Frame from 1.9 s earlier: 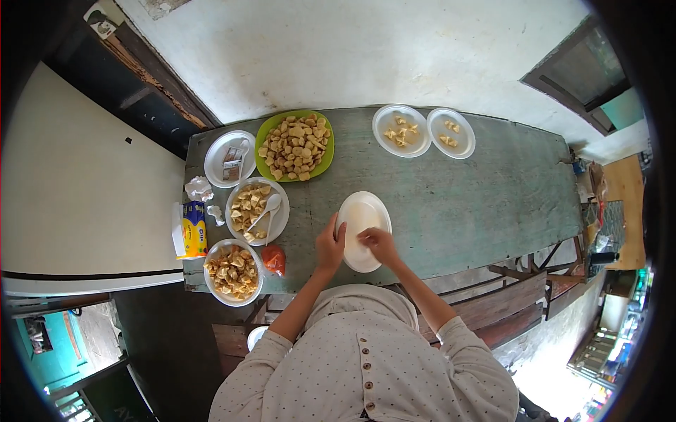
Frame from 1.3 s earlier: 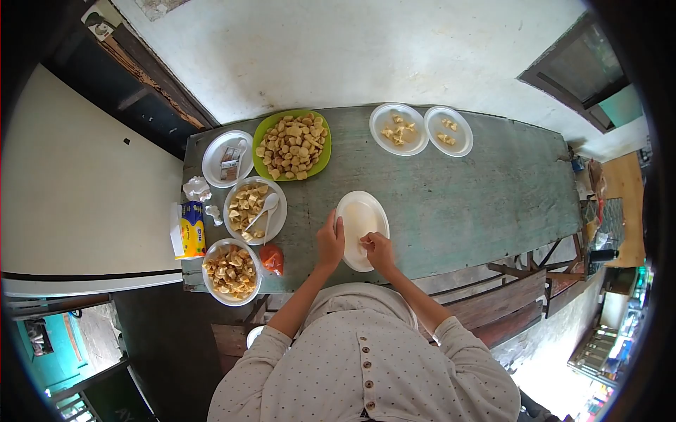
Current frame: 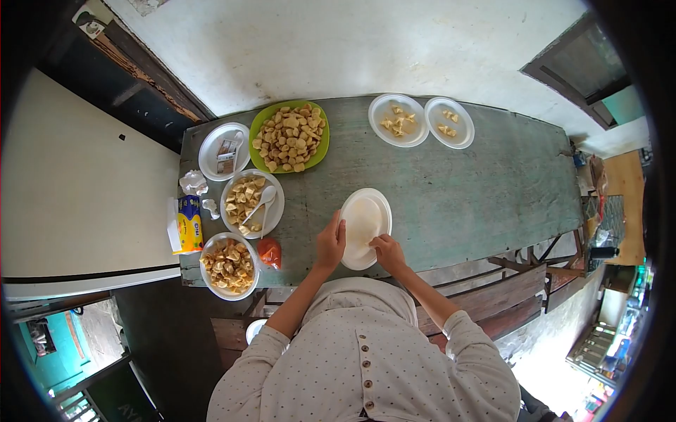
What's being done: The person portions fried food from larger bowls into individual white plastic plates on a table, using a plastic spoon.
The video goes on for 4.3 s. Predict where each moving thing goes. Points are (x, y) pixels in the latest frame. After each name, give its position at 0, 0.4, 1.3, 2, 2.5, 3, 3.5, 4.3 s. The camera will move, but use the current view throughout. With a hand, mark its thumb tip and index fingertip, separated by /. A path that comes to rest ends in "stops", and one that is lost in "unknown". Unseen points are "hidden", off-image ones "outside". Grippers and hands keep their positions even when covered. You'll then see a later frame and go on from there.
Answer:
left hand: (343, 223)/(339, 211) (344, 225)/(340, 212) (334, 222)/(332, 210) (327, 221)/(325, 211) (334, 214)/(330, 204) (339, 217)/(336, 210) (351, 217)/(349, 205) (346, 222)/(345, 208)
right hand: (376, 246)/(373, 245) (367, 253)/(363, 250) (360, 205)/(359, 199) (351, 253)/(344, 247) (379, 214)/(371, 211) (375, 209)/(369, 206) (382, 206)/(376, 203) (356, 253)/(351, 249)

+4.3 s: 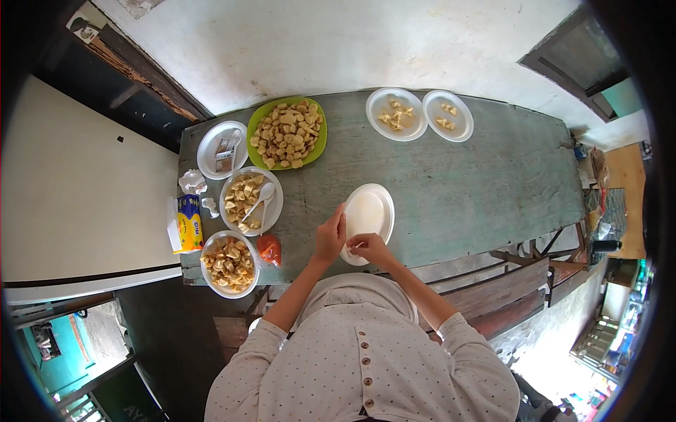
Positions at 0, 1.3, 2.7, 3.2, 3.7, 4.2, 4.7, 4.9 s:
left hand: (344, 217)/(343, 203) (348, 223)/(344, 205) (353, 228)/(348, 208) (356, 232)/(353, 211) stops
right hand: (355, 248)/(350, 244) (353, 237)/(357, 227) (359, 233)/(361, 224) (360, 233)/(365, 226) stops

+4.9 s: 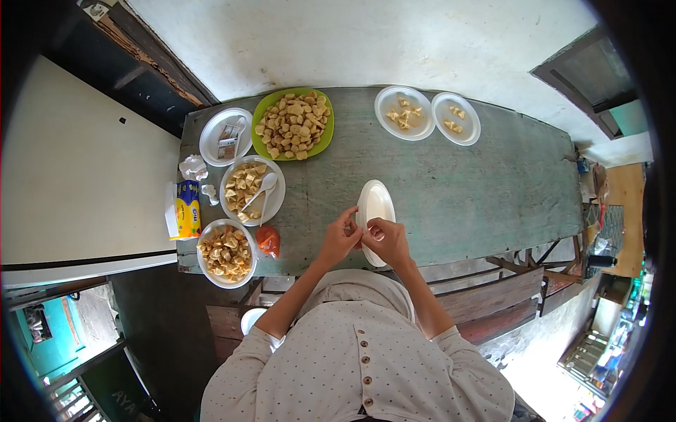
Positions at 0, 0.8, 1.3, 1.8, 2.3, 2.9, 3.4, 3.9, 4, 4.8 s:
stack of white plastic plates: (376, 214) (370, 219) (354, 219) (322, 189) (308, 172) stops
white plastic plate: hidden (363, 216) (379, 214) (383, 211) (370, 210) (344, 191) (346, 183) (340, 178) (336, 178) (320, 178)
left hand: (361, 229)/(358, 210) (356, 228)/(352, 208) (335, 220)/(330, 209) (299, 202)/(290, 193) (319, 177)/(334, 182) (318, 186)/(326, 186) (327, 186)/(335, 190) (319, 186)/(321, 183) (311, 184)/(313, 179) (293, 181)/(294, 173)
right hand: (366, 232)/(370, 226) (367, 233)/(371, 224) (386, 221)/(386, 214) (428, 206)/(414, 202) (424, 181)/(408, 183) (393, 166)/(392, 161) (339, 199)/(335, 190) (328, 224)/(324, 211) (329, 228)/(323, 215) (375, 201)/(373, 193)

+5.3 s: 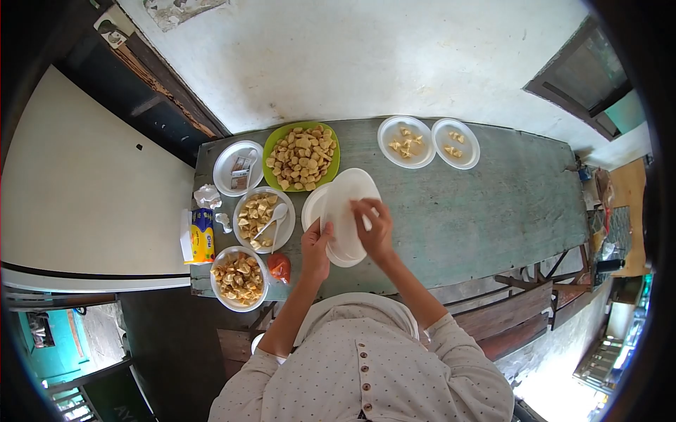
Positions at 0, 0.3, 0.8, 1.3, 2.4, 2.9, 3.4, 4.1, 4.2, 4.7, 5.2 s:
left hand: (329, 223)/(336, 216) (331, 222)/(337, 216) (321, 216)/(327, 210) (313, 214)/(320, 206) (307, 218)/(310, 208) (313, 218)/(319, 209) (336, 227)/(338, 217) (344, 233)/(344, 223) (343, 236)/(343, 225) (340, 238)/(342, 229) (329, 235)/(334, 222)
right hand: (358, 211)/(355, 202) (348, 224)/(341, 212) (348, 239)/(340, 232) (354, 239)/(346, 233) (381, 223)/(376, 214) (388, 212)/(384, 202) (385, 194)/(381, 185) (372, 218)/(363, 214) (377, 215)/(368, 209) (390, 201)/(385, 193) (408, 188)/(405, 184)

